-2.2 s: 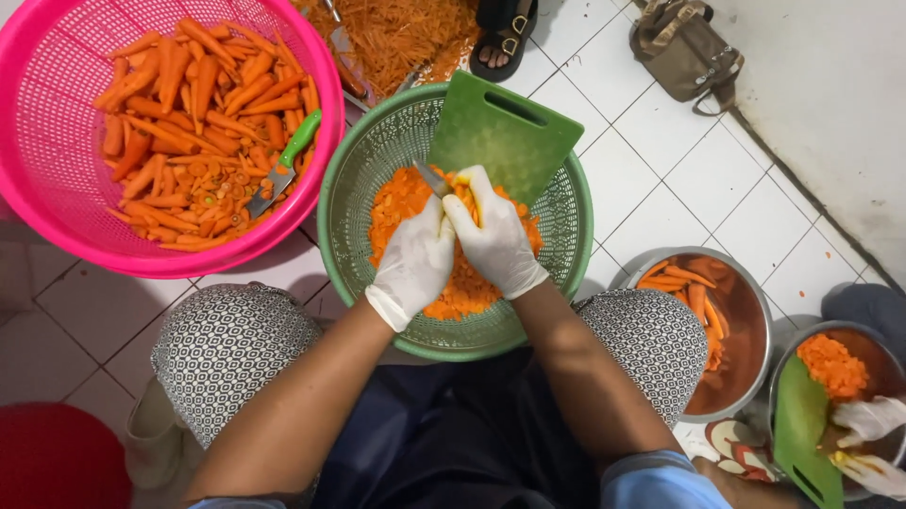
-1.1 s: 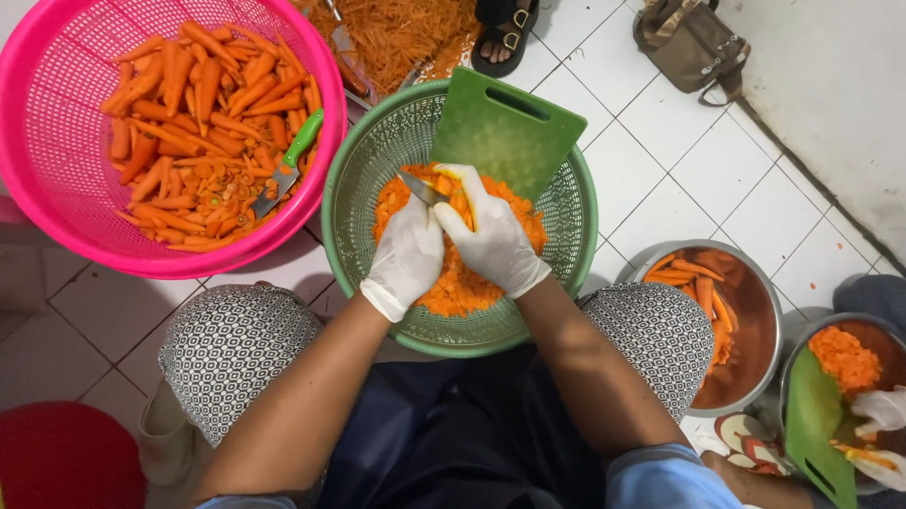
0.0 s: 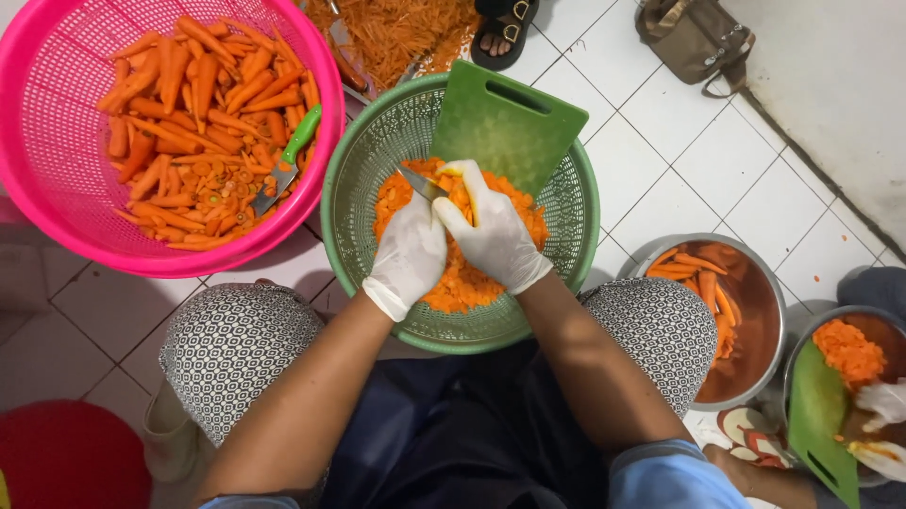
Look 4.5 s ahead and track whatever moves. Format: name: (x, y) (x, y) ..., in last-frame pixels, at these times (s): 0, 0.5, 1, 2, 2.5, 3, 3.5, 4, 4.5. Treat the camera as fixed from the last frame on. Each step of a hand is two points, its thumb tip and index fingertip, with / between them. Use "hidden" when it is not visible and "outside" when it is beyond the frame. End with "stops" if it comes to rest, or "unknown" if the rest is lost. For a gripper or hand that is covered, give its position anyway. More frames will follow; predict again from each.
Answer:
small knife with pink handle: (429, 189) (430, 189) (446, 168) (427, 184) (446, 170) (431, 181) (424, 188) (435, 176) (431, 178)
peeled carrot piece: (440, 188) (440, 184) (451, 193) (438, 185) (456, 206) (440, 188) (436, 188) (446, 200) (442, 201)
left hand: (438, 207)/(443, 206) (434, 206)/(443, 203) (454, 207)/(459, 202) (445, 215)/(453, 202) (459, 220)/(458, 217) (438, 205)/(449, 200) (432, 207)/(441, 213) (451, 216)/(453, 213) (451, 214)/(454, 211)
right hand: (436, 209)/(440, 176) (439, 212)/(440, 164) (452, 187)/(457, 180) (436, 204)/(442, 181) (449, 190)/(455, 188) (441, 202)/(444, 173) (437, 212)/(439, 169) (443, 196)/(450, 189) (441, 196)/(447, 187)

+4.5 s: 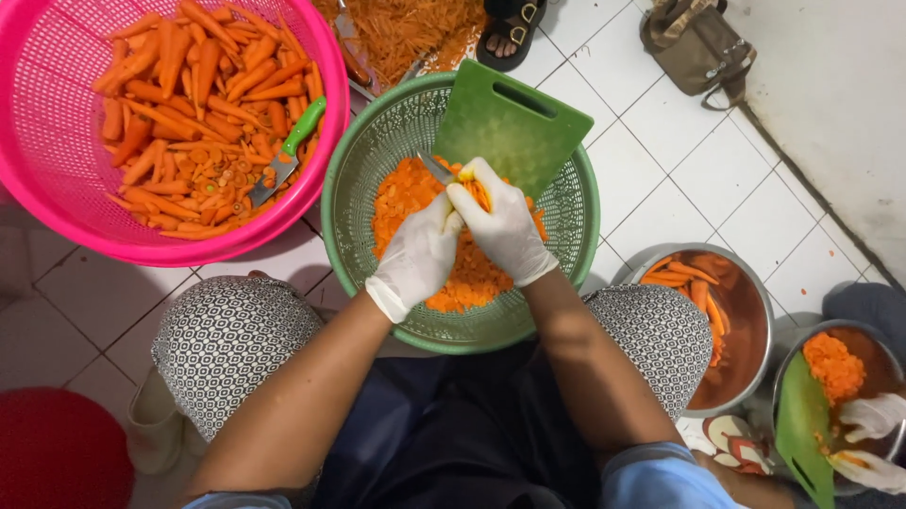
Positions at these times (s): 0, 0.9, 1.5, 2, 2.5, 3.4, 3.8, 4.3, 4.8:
small knife with pink handle: (443, 175) (438, 187) (439, 187) (476, 215) (487, 234) (482, 225) (473, 240) (469, 226) (428, 267)
left hand: (462, 213)/(463, 210) (456, 212)/(448, 238) (456, 224)/(458, 228) (429, 269)/(426, 267) (371, 279)/(370, 280) (166, 189)/(158, 192) (171, 196)/(169, 185) (179, 158)/(163, 150) (273, 183)/(253, 179)
right hand: (453, 195)/(459, 186) (443, 205)/(456, 187) (443, 206)/(455, 188) (477, 212)/(499, 204) (491, 228)/(505, 236) (498, 247)/(482, 222) (490, 240)/(490, 237) (474, 235)/(484, 217) (406, 296)/(348, 243)

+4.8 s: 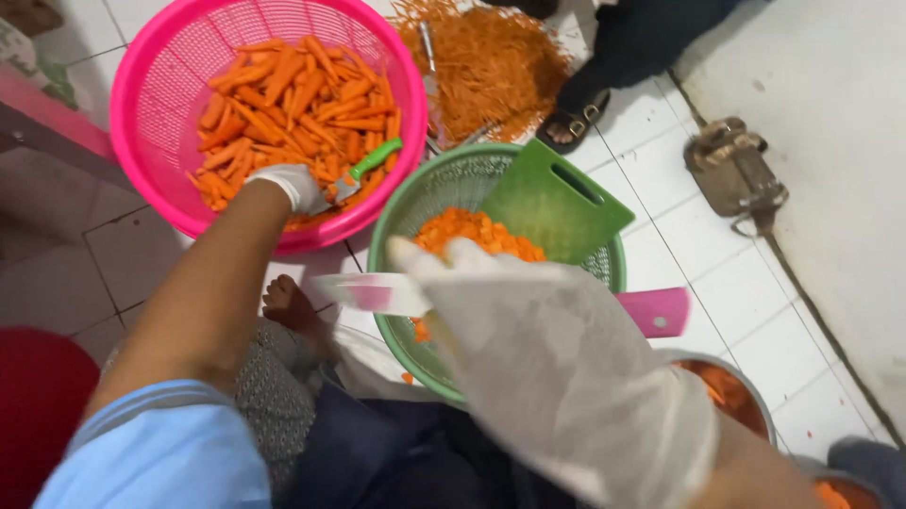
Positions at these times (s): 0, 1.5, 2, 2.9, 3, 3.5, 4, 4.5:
small knife with pink handle: (467, 300) (497, 223) (495, 227) (455, 207) (422, 139) (561, 247) (500, 245) (508, 241)
peeled carrot: hidden (492, 223) (489, 239) (489, 294) (486, 284) (490, 235) (489, 241) (499, 249)
left hand: (324, 202)/(308, 195) (504, 230)/(498, 228) (498, 248)/(488, 243) (489, 303)/(483, 276) (494, 288)/(485, 270) (496, 251)/(495, 227) (500, 245)/(492, 246) (510, 261)/(502, 247)
right hand: (443, 320)/(405, 265) (510, 251)/(507, 197) (507, 243)/(485, 230) (436, 161)/(425, 153) (440, 137)/(432, 79) (571, 245)/(545, 219) (507, 266)/(513, 209) (514, 260)/(506, 234)

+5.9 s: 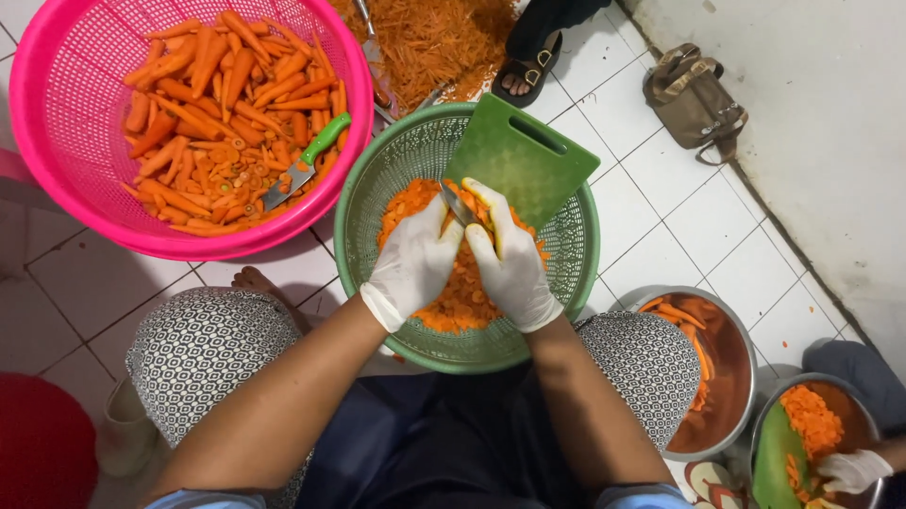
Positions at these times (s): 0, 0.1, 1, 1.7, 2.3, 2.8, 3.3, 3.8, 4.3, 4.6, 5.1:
small knife with pink handle: (462, 211) (466, 206) (461, 207) (463, 201) (481, 196) (453, 211) (457, 213) (455, 206) (465, 196) (453, 207) (455, 207)
peeled carrot: (453, 213) (460, 219) (455, 214) (450, 207) (477, 236) (454, 222) (453, 214) (453, 216) (458, 226) (448, 215) (452, 215)
left hand: (464, 217)/(465, 221) (466, 229)/(466, 220) (465, 220)/(454, 212) (462, 209)/(454, 206) (488, 247)/(483, 225) (461, 236)/(452, 217) (461, 223)/(455, 216) (458, 225)/(459, 217) (467, 237)/(454, 217) (455, 225)/(459, 225) (459, 228)/(457, 215)
right hand: (474, 230)/(467, 184) (476, 229)/(467, 195) (474, 233)/(469, 186) (477, 224)/(470, 171) (487, 212)/(477, 215) (465, 225)/(457, 200) (469, 232)/(459, 189) (462, 225)/(462, 184) (473, 218)/(469, 208) (461, 231)/(462, 187) (464, 230)/(462, 186)

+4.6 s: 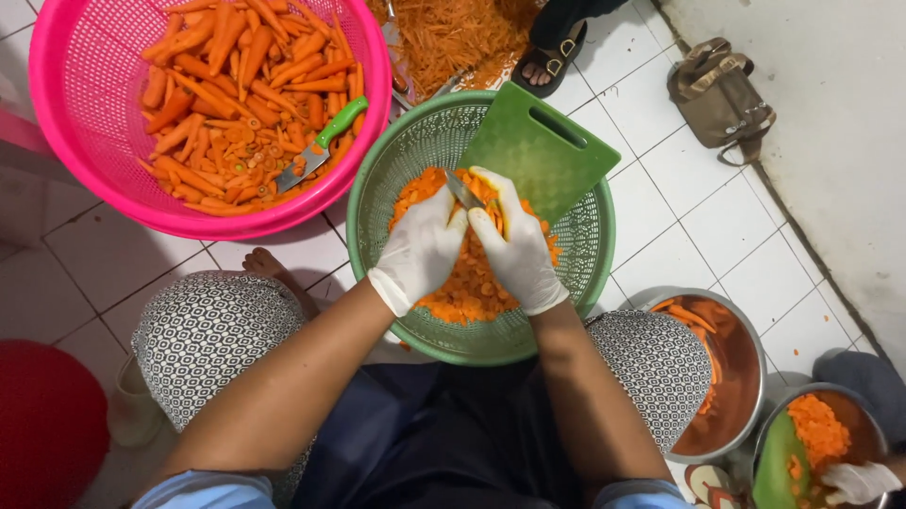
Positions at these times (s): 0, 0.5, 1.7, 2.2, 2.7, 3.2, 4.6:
small knife with pink handle: (466, 194) (468, 193) (477, 180) (481, 175) (466, 185) (476, 179) (473, 192)
peeled carrot: (460, 202) (464, 202) (474, 208) (482, 218) (472, 201) (477, 200) (470, 203)
left hand: (467, 213)/(470, 213) (470, 216)/(469, 202) (489, 212)/(481, 203) (486, 231)/(478, 214) (474, 213)/(474, 203) (484, 211)/(482, 209) (475, 215)/(478, 211)
right hand: (473, 219)/(475, 173) (476, 217)/(476, 172) (485, 204)/(483, 191) (485, 197)/(490, 196) (476, 209)/(479, 183) (486, 203)/(485, 187) (485, 210)/(480, 191)

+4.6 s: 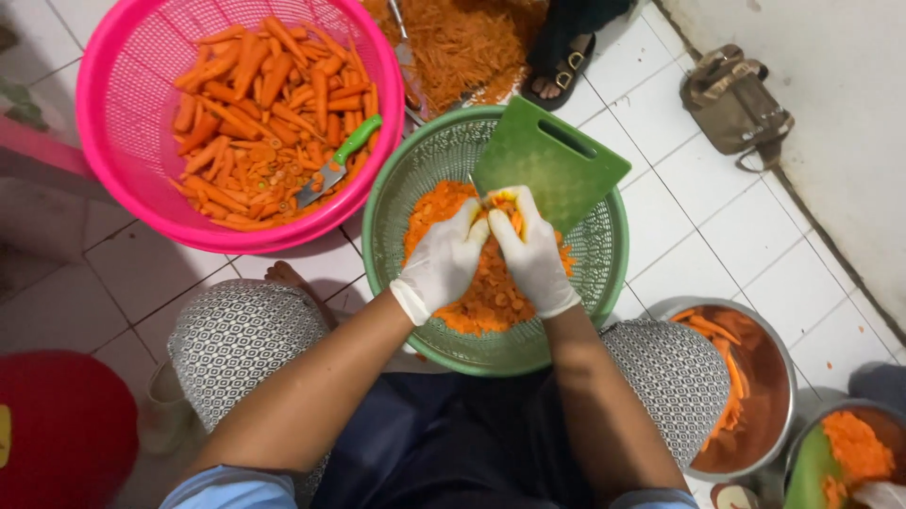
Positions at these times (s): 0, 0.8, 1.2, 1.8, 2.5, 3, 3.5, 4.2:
small knife with pink handle: (483, 202) (475, 204) (494, 187) (484, 186) (472, 192) (459, 204) (473, 200) (474, 196)
peeled carrot: (480, 213) (465, 200) (491, 210) (486, 208) (475, 208) (465, 204) (473, 205) (472, 201)
left hand: (485, 225)/(488, 221) (472, 208)/(470, 204) (502, 215)/(502, 197) (487, 223)/(485, 214) (481, 217)/(483, 196) (473, 217)/(471, 211) (478, 214)/(479, 205) (475, 214)/(468, 208)
right hand: (494, 220)/(490, 202) (484, 222)/(486, 173) (503, 194)/(499, 199) (488, 204)/(488, 193) (479, 210)/(476, 190) (468, 222)/(468, 184) (481, 211)/(484, 168) (485, 219)/(484, 177)

